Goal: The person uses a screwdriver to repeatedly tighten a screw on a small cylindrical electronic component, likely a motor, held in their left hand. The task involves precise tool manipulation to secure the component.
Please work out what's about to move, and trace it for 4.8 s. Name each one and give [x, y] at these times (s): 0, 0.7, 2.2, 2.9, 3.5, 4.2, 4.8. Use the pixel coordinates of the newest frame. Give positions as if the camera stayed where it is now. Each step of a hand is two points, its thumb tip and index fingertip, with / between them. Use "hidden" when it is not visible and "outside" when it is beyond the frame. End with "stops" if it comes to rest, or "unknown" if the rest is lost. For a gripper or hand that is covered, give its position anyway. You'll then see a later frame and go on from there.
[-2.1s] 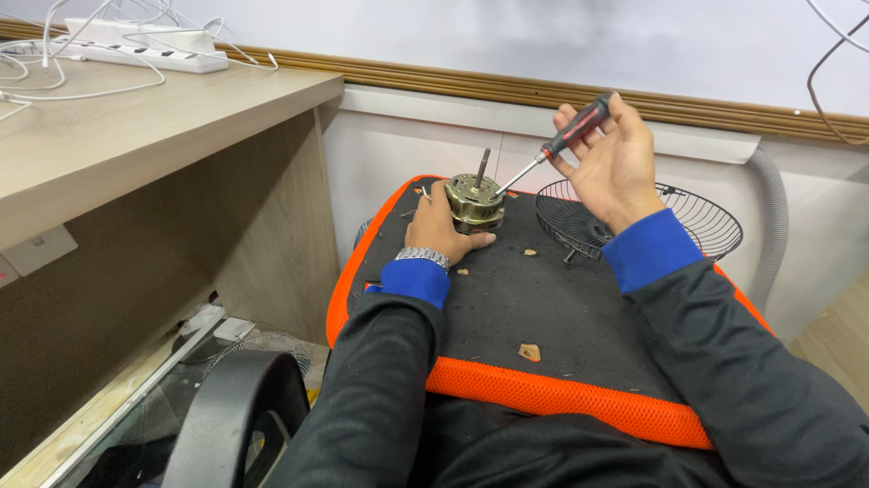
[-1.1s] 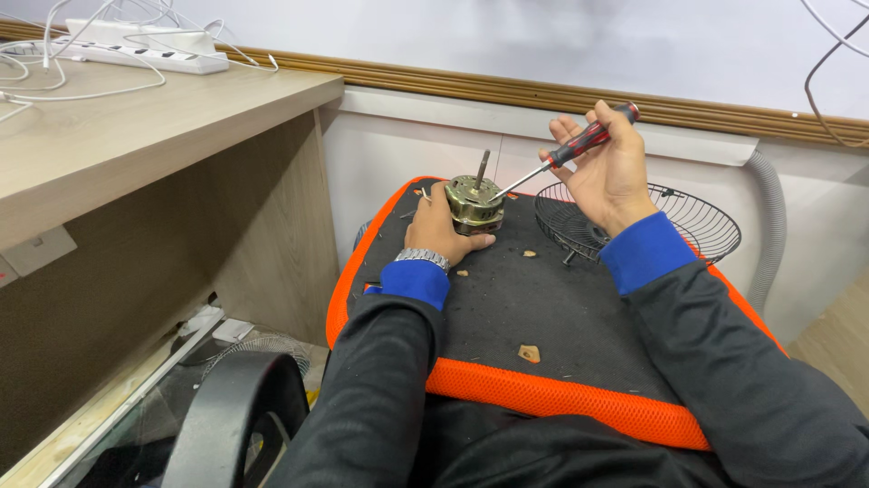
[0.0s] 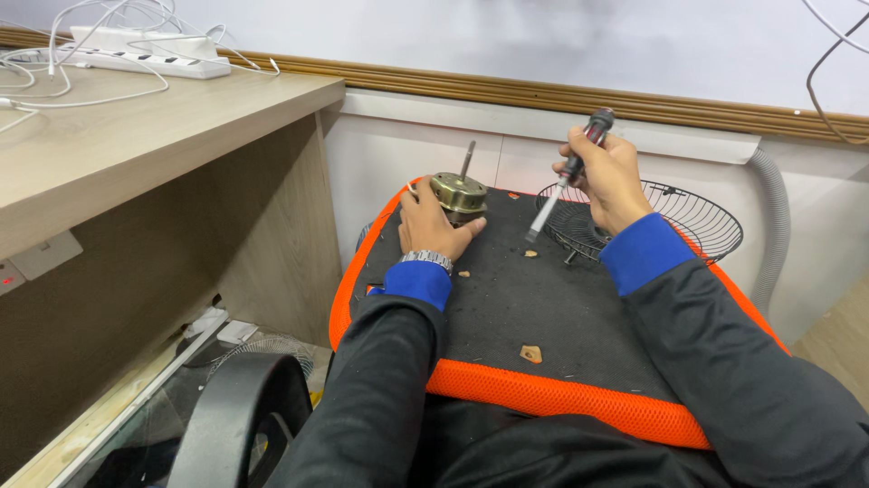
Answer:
brass-colored cylindrical fan motor: [458, 198] [440, 194] [449, 202] stops
red and black screwdriver: [572, 171] [520, 262] stops
small metal screw: hidden hidden [486, 172] [476, 180] [466, 204] hidden hidden
left hand: [481, 225]/[430, 181] [464, 222]/[410, 182] [447, 239]/[427, 184] [466, 233]/[424, 178] [465, 235]/[429, 177] [468, 232]/[429, 177] [474, 233]/[429, 177]
right hand: [573, 130]/[569, 143] [477, 190]/[478, 162] [492, 160]/[485, 163] [491, 179]/[482, 173] [476, 203]/[469, 196] [475, 210]/[469, 201] [484, 223]/[514, 223]

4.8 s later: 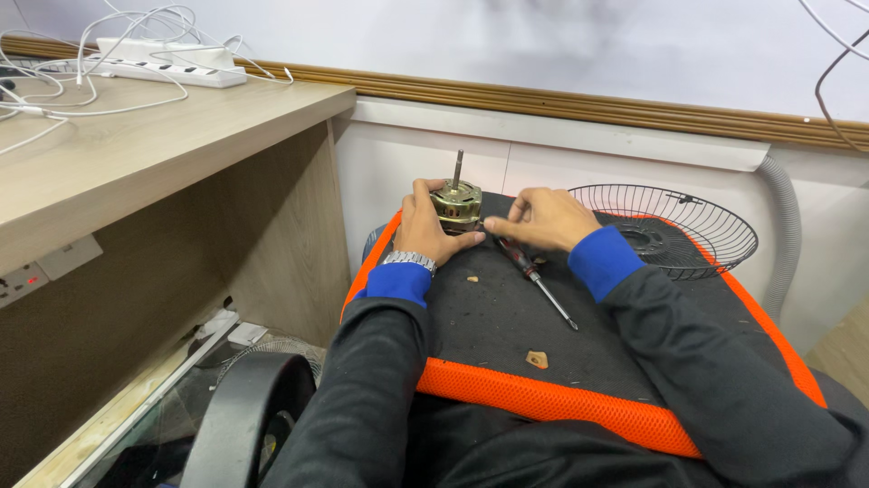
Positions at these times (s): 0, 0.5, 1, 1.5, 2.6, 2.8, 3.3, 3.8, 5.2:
red and black screwdriver: [527, 268] [539, 194] [537, 148] [520, 158] [484, 200] [552, 155] [536, 162] [554, 151] [533, 161]
right hand: [491, 230]/[521, 230] [532, 167]/[529, 156] [537, 137]/[605, 87] [519, 153]/[563, 101] [492, 196]/[503, 146] [564, 136]/[609, 98] [539, 147]/[580, 104] [574, 128]/[622, 87] [544, 141]/[577, 91]

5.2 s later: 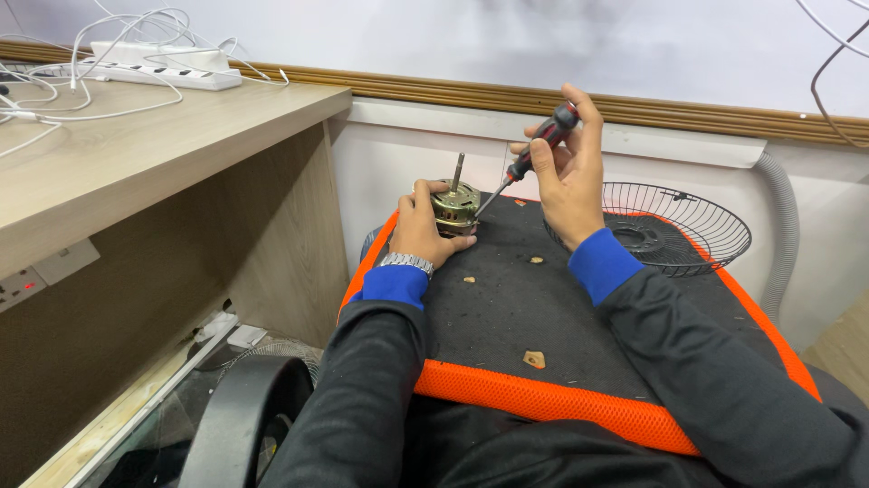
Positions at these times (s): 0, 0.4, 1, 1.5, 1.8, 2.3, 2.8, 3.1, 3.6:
red and black screwdriver: [525, 161] [532, 163] [510, 177] [530, 217] [540, 191] [531, 174] [527, 165] stops
small metal screw: hidden hidden hidden [541, 296] [516, 268] [490, 249] [469, 222] stops
right hand: [536, 141]/[569, 91] [538, 146]/[576, 100] [536, 157]/[562, 115] [525, 170]/[525, 152] [548, 150]/[564, 117] [524, 168]/[561, 101] [516, 162]/[577, 104] [517, 162]/[579, 104] [527, 152]/[572, 100]

